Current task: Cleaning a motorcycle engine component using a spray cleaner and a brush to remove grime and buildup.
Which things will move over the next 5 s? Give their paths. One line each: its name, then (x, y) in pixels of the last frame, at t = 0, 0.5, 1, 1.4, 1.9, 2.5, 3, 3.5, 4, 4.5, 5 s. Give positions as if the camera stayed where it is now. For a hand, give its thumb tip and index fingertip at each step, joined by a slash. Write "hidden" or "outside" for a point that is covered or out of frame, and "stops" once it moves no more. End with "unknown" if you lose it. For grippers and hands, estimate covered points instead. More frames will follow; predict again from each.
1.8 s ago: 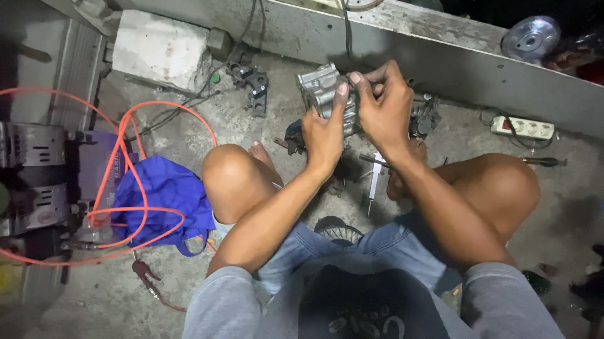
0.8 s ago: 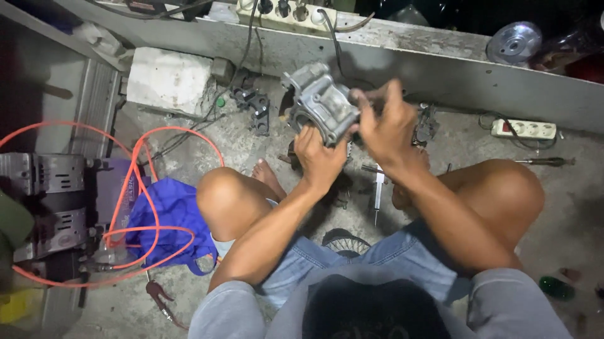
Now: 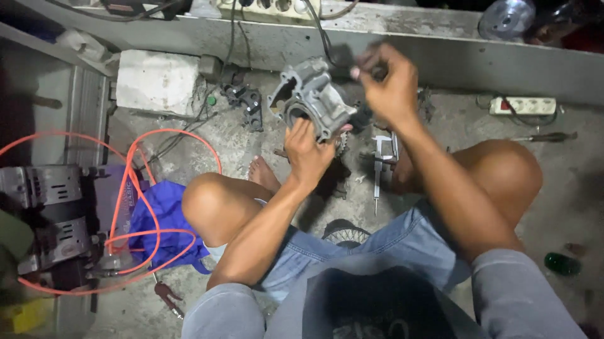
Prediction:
silver engine cylinder block: (311, 101) (292, 126) (293, 122) (292, 113) (301, 119) (305, 125) (302, 126) (297, 124) (303, 124) (305, 125) (312, 135)
plastic bottle of green cleaner: (361, 116) (361, 116) (351, 115) (350, 97) (365, 109) (380, 137) (394, 135) (399, 140) (409, 149) (407, 146) (418, 143)
small dark cleaning brush: (372, 68) (355, 123) (345, 160) (345, 160) hidden hidden hidden hidden hidden hidden hidden
left hand: (347, 130)/(325, 127) (276, 93)/(286, 110) (305, 117)/(298, 126) (321, 116)/(302, 115) (323, 131)/(310, 124) (331, 134)/(316, 127) (315, 134)/(307, 134) (314, 136)/(298, 130) (325, 136)/(310, 131) (321, 130)/(309, 135) (307, 121)/(302, 136)
right hand: (354, 71)/(364, 71) (356, 154)/(359, 147) (356, 127)/(366, 105) (366, 105)/(376, 71) (394, 77)/(392, 76) (342, 142)/(349, 120) (359, 138)/(361, 117) (366, 136)/(366, 131) (377, 145)/(383, 147) (355, 144)/(360, 124) (369, 141)/(371, 125)

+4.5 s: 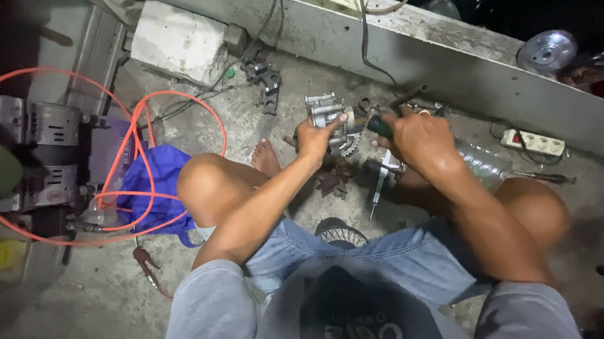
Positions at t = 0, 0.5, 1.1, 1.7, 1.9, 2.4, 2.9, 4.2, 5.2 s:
silver engine cylinder block: (328, 116) (334, 127) (335, 125) (341, 124) (340, 123) (346, 122) (350, 122) (341, 119) (339, 111)
plastic bottle of green cleaner: (447, 153) (451, 153) (444, 156) (448, 161) (449, 161) (451, 160) (452, 161) (392, 122) (386, 109)
left hand: (344, 123)/(330, 126) (334, 111)/(322, 126) (342, 117)/(330, 127) (348, 132)/(341, 125) (347, 139)/(340, 128) (339, 133)/(337, 125) (348, 130)/(346, 126) (343, 137)/(340, 122) (345, 121)/(337, 115)
right hand: (378, 144)/(385, 125) (390, 145)/(394, 129) (371, 152)/(379, 135) (383, 155)/(394, 148) (381, 162)/(395, 153) (390, 158)/(399, 146) (383, 156)/(385, 135) (385, 125)/(398, 109) (365, 180)/(365, 181)

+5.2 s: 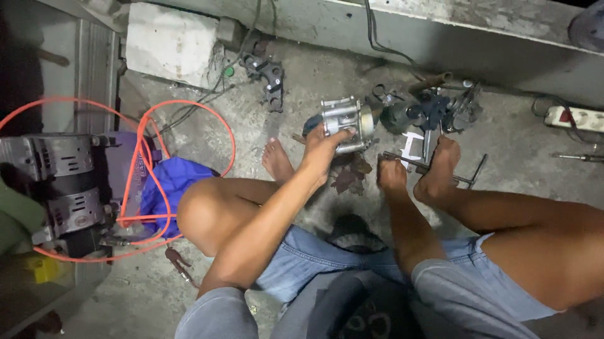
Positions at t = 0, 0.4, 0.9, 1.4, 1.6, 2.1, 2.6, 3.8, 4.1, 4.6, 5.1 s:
silver engine cylinder block: (346, 122) (356, 124) (354, 139) (351, 135) (350, 126) (353, 125) (351, 112) (343, 109) (339, 103) (328, 103) (329, 109)
small dark cleaning brush: hidden (399, 130) (386, 134) (364, 132) (366, 130) (371, 126) (375, 122) (370, 131) (367, 134) (361, 130) (359, 130)
left hand: (354, 135)/(345, 125) (350, 135)/(344, 129) (354, 148)/(353, 142) (351, 142)/(353, 138) (357, 140)/(356, 132) (366, 141)/(358, 120) (354, 134)/(353, 118) (354, 134)/(351, 110) (345, 136)/(336, 113) (341, 131)/(331, 106) (337, 132)/(332, 109)
right hand: (386, 167)/(387, 169) (395, 129)/(396, 124) (385, 141)/(383, 130) (364, 138)/(367, 138) (369, 139)/(370, 138) (378, 140)/(376, 133) (381, 128)/(383, 127) (373, 141)/(366, 138) (365, 145)/(361, 137) (362, 147)/(354, 129) (366, 142)/(356, 130)

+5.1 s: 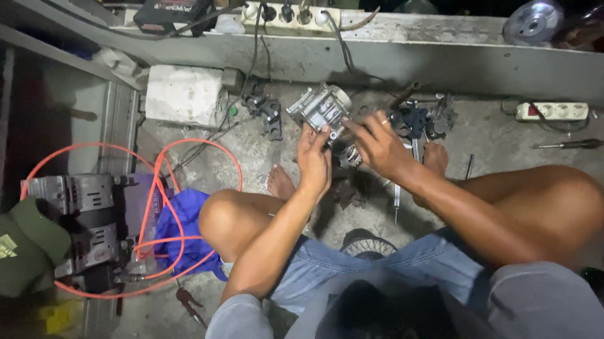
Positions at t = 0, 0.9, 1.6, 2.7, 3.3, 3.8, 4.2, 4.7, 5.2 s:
silver engine cylinder block: (320, 109) (333, 113) (324, 120) (337, 108) (340, 109) (344, 107) (339, 109) (333, 110) (340, 114)
small dark cleaning brush: (347, 126) (356, 123) (357, 118) (369, 110) (375, 109) (378, 103) (370, 114) (368, 122) (367, 124)
left hand: (329, 127)/(323, 110) (327, 120)/(327, 118) (326, 116)/(329, 120) (341, 102)/(338, 106) (347, 98)/(343, 101) (360, 92)/(351, 96) (346, 93)/(343, 101) (342, 96)/(337, 103) (348, 103)/(341, 108)
right hand: (355, 136)/(345, 125) (357, 137)/(351, 127) (350, 126)/(349, 122) (358, 114)/(363, 100) (363, 110)/(366, 105) (365, 102)/(371, 101) (355, 112)/(365, 112) (354, 125)/(365, 121) (355, 132)/(366, 124)

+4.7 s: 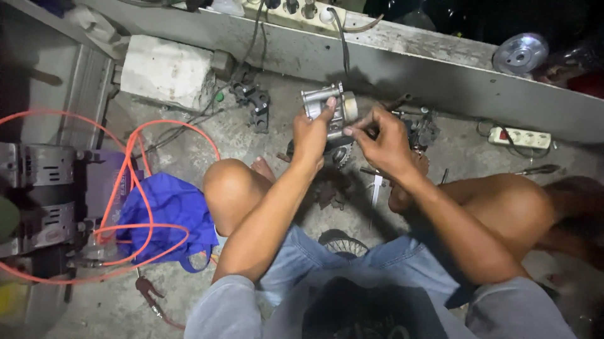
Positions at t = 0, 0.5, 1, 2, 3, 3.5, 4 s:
silver engine cylinder block: (329, 110) (336, 116) (338, 121) (326, 116) (317, 97) stops
small dark cleaning brush: (361, 127) (360, 129) (361, 135) (363, 120) (355, 101) (348, 94) (345, 92)
left hand: (340, 97)/(333, 104) (345, 105)/(337, 109) (349, 109)/(340, 115) (327, 100)/(325, 111) (311, 84)/(314, 90) (307, 78)/(319, 88) (308, 77)/(320, 85)
right hand: (347, 128)/(359, 125) (347, 135)/(359, 128) (350, 140)/(362, 134) (350, 120)/(358, 116) (344, 101)/(355, 107) (338, 94)/(347, 97) (336, 92)/(345, 94)

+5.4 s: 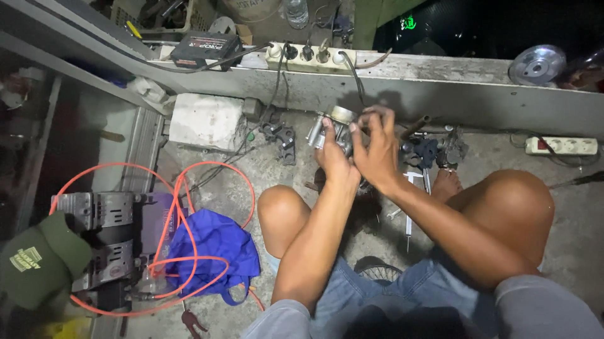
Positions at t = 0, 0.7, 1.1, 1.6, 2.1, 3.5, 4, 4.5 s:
silver engine cylinder block: (331, 130) (331, 130) (329, 132) (330, 135) (330, 135) (332, 144) (339, 142) (350, 134)
small dark cleaning brush: (362, 125) (363, 127) (361, 130) (361, 130) (365, 127) (368, 147) (368, 134) (384, 110)
left hand: (330, 117)/(332, 121) (321, 117)/(329, 126) (320, 118)/(330, 128) (320, 119)/(332, 127) (317, 120)/(336, 126) (336, 127)/(335, 138) (342, 126)/(342, 133) (367, 143)/(355, 140)
right hand: (354, 126)/(362, 127) (354, 126)/(363, 126) (351, 130)/(362, 132) (351, 131)/(361, 133) (355, 127)/(362, 129) (352, 150)/(357, 145) (354, 136)/(361, 133) (378, 105)/(382, 106)

